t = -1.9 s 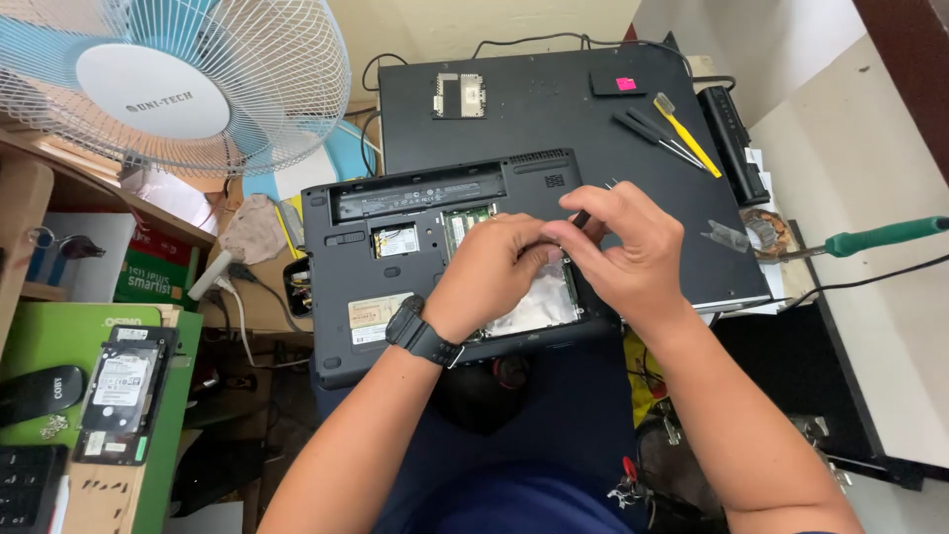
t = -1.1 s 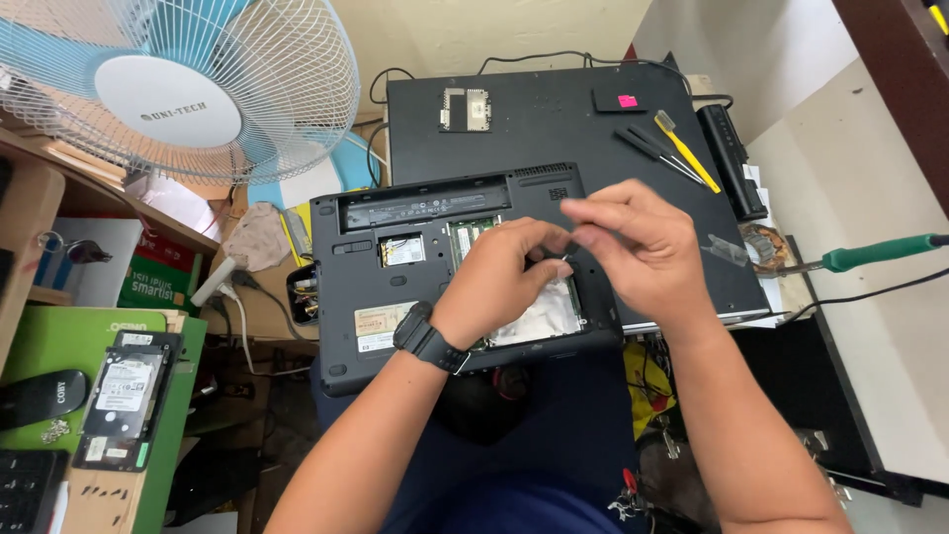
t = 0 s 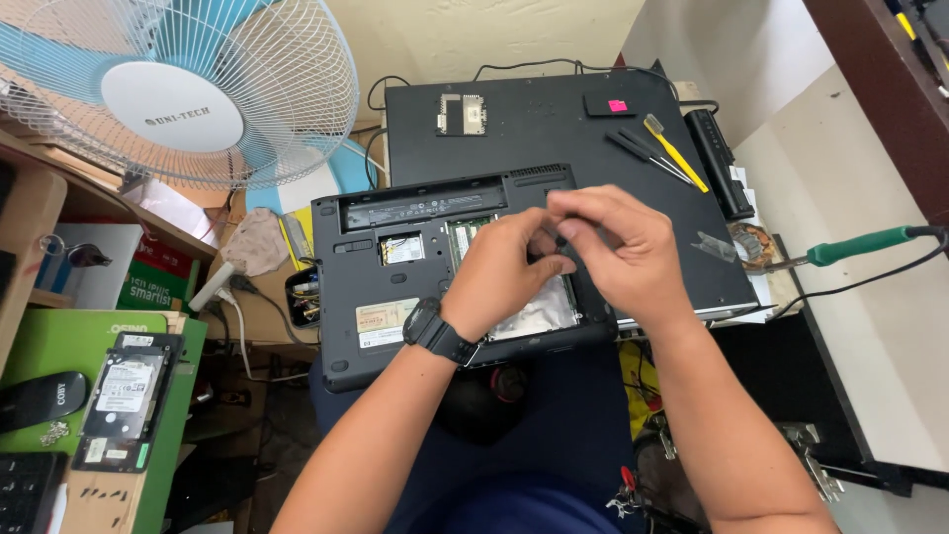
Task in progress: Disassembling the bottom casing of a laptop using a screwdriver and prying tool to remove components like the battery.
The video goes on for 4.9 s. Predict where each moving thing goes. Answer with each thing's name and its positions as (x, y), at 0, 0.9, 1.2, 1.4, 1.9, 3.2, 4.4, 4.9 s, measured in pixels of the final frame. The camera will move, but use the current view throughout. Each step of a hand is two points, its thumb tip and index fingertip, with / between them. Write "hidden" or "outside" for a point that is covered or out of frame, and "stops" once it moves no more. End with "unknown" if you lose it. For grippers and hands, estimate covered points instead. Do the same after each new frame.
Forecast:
black-handled screwdriver: (560, 231) (553, 210) (523, 190) (505, 183) (485, 178) (394, 224) stops
left hand: (563, 266)/(560, 231) (552, 247)/(545, 237) (541, 233)/(531, 227) (534, 217)/(526, 219) (521, 196)/(519, 196) (429, 253)/(431, 254) stops
right hand: (560, 224)/(551, 204) (621, 193)/(617, 176) (636, 214)/(630, 205) (607, 235)/(598, 226) (553, 237)/(544, 235) (525, 114)/(524, 114) (524, 123)/(526, 119) (519, 119)/(520, 114)

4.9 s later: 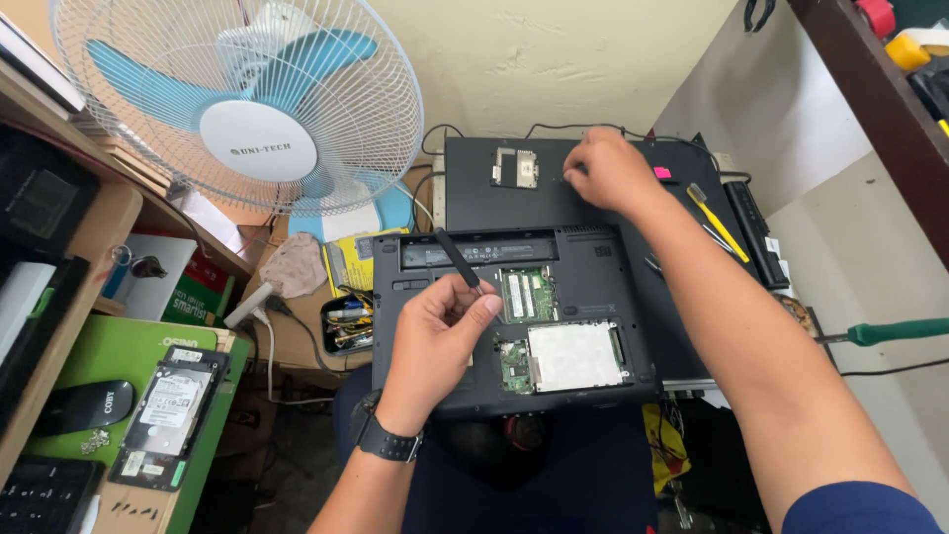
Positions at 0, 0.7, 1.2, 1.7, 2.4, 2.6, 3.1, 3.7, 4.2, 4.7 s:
black-handled screwdriver: (461, 264) (677, 258) (707, 274) (678, 259) hidden hidden hidden (704, 187) (673, 222) (709, 181)
metal tweezers: (654, 266) (654, 266) (654, 266) (671, 262) (693, 238) (689, 232) (688, 220) (701, 224) stops
left hand: (493, 296)/(493, 297) (609, 320)/(606, 295) (581, 348)/(584, 334) (590, 342)/(590, 329) (585, 345)/(582, 333) (581, 344)/(579, 333) (573, 345)/(570, 332) (570, 346)/(567, 334) stops
right hand: (570, 175)/(571, 170) (674, 262)/(660, 255) (704, 285)/(711, 274) (681, 273)/(686, 257) (707, 248)/(712, 233) (705, 241)/(709, 225) (705, 225)/(709, 208) (715, 202)/(716, 184) (685, 231)/(684, 218) (721, 187)/(713, 185)

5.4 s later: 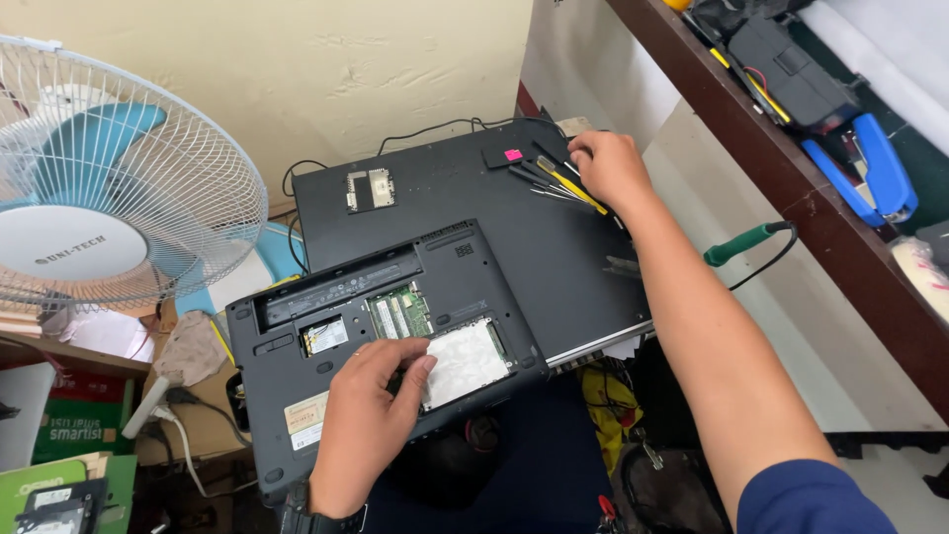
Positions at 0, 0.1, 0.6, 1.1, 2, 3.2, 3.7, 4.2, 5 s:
black laptop: (385, 352) (386, 351) (378, 359) (374, 358) (380, 358) (390, 400) (386, 385) (374, 403) (383, 402)
black-handled screwdriver: (568, 145) (565, 143) (561, 153) (557, 163) stops
left hand: (427, 362)/(429, 350) (426, 363)/(429, 348) (325, 387)/(332, 371) (248, 430)/(245, 403) (241, 430)/(237, 402) (298, 490)/(269, 455) (297, 486)/(274, 450) (297, 504)/(269, 462) (313, 507)/(310, 472)
right hand: (581, 151)/(569, 152) (578, 154)/(569, 152) (508, 313)/(499, 300) (505, 317)/(498, 312) (501, 330)/(495, 330) (443, 399)/(437, 403) (354, 444)/(340, 429) outside/(334, 509) outside/(333, 519)

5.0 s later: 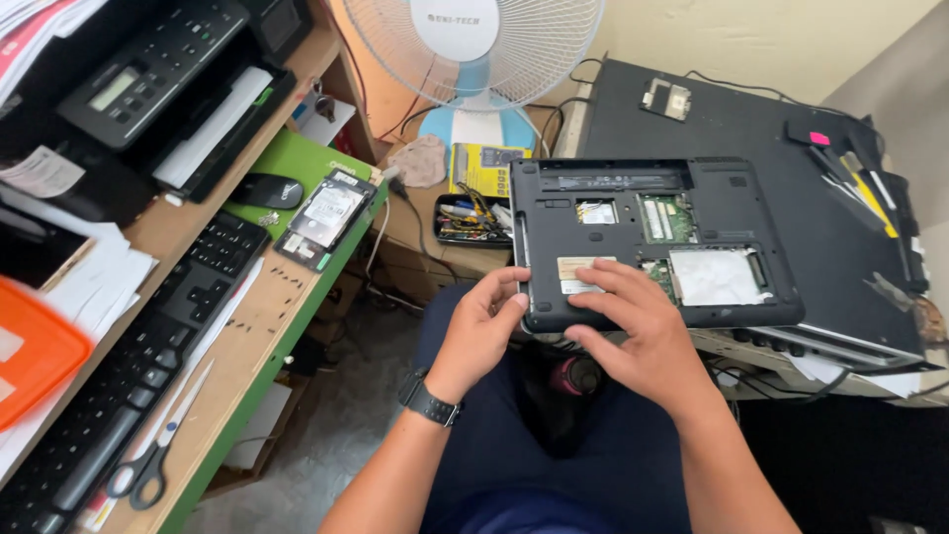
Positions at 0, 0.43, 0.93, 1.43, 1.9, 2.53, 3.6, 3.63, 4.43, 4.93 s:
black laptop: (648, 245) (652, 244) (647, 251) (647, 260) (648, 264) (645, 292) (660, 300) (663, 302) (679, 301) (688, 311)
left hand: (520, 298)/(529, 274) (523, 296)/(529, 274) (529, 306)/(534, 284) (519, 256)/(486, 203) (540, 251)/(506, 191) (524, 270)/(493, 243) (631, 362)/(606, 286) (635, 365)/(606, 286) (659, 358)/(594, 283) (665, 361)/(593, 285)
right hand: (568, 325)/(570, 299) (535, 339)/(529, 301) (536, 351)/(541, 328) (551, 367)/(553, 348) (717, 312)/(722, 308) (664, 355)/(677, 330) (825, 350)/(790, 326) (828, 358)/(796, 328) (796, 379)/(796, 363) (766, 479)/(711, 383)

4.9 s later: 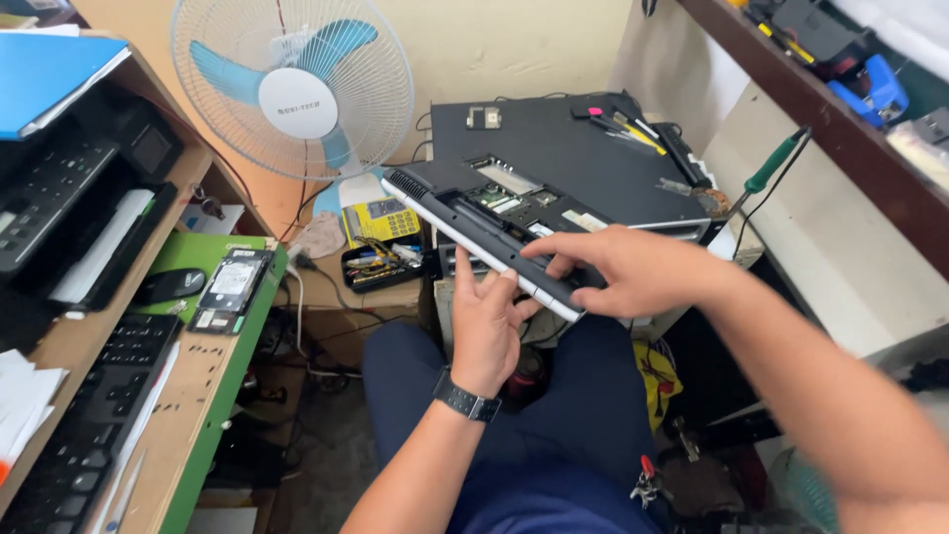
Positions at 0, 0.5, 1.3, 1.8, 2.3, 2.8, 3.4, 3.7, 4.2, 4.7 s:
black laptop: (504, 225) (511, 224) (522, 223) (524, 229) stops
left hand: (514, 274)/(455, 251) (516, 275)/(455, 251) (540, 288)/(477, 263) (535, 300)/(502, 268) (535, 300)/(505, 268) (549, 300)/(499, 262) (555, 308)/(532, 275) (562, 315)/(529, 275) (576, 317)/(527, 274) (583, 316)/(526, 273)
right hand: (581, 303)/(526, 259) (582, 303)/(533, 269) (556, 297)/(540, 274) (536, 298)/(548, 286) (628, 289)/(619, 267) (613, 312)/(615, 277) stops

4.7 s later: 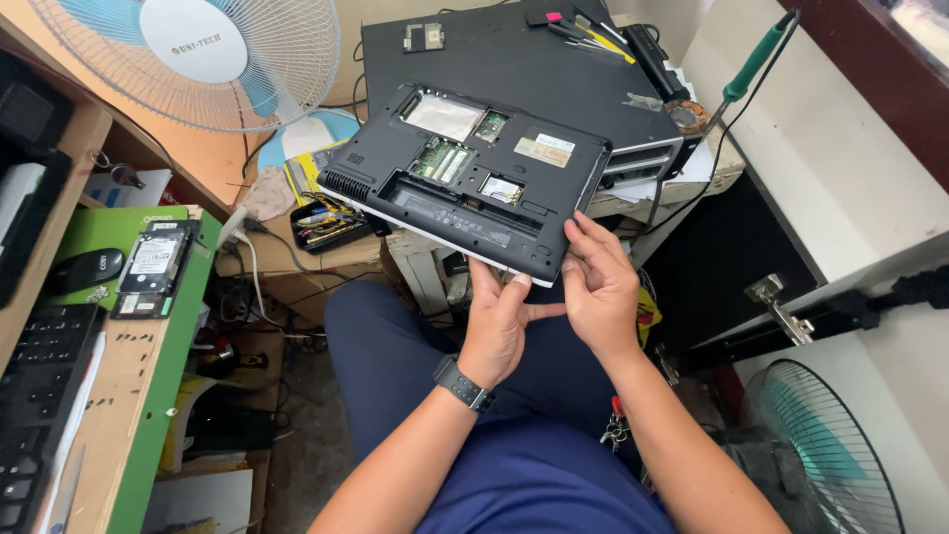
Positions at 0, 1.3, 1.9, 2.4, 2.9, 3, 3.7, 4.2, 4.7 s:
black laptop: (467, 175) (470, 179) (469, 157) (452, 165) (449, 171) (446, 167) (427, 161) (401, 211) (420, 167)
left hand: (531, 274)/(471, 228) (488, 248)/(468, 232) (485, 248)/(463, 227) (480, 238)/(460, 221) (492, 251)/(470, 235) (494, 255)/(474, 243) (479, 262)/(457, 244) (459, 267)/(439, 248) (474, 213)/(462, 204)
right hand: (572, 262)/(572, 224) (550, 227)/(598, 173) (544, 221)/(623, 148) (545, 208)/(603, 142) (544, 208)/(574, 143) (542, 211)/(569, 145) (518, 210)/(570, 140) (505, 216)/(522, 157) (524, 161)/(534, 115)

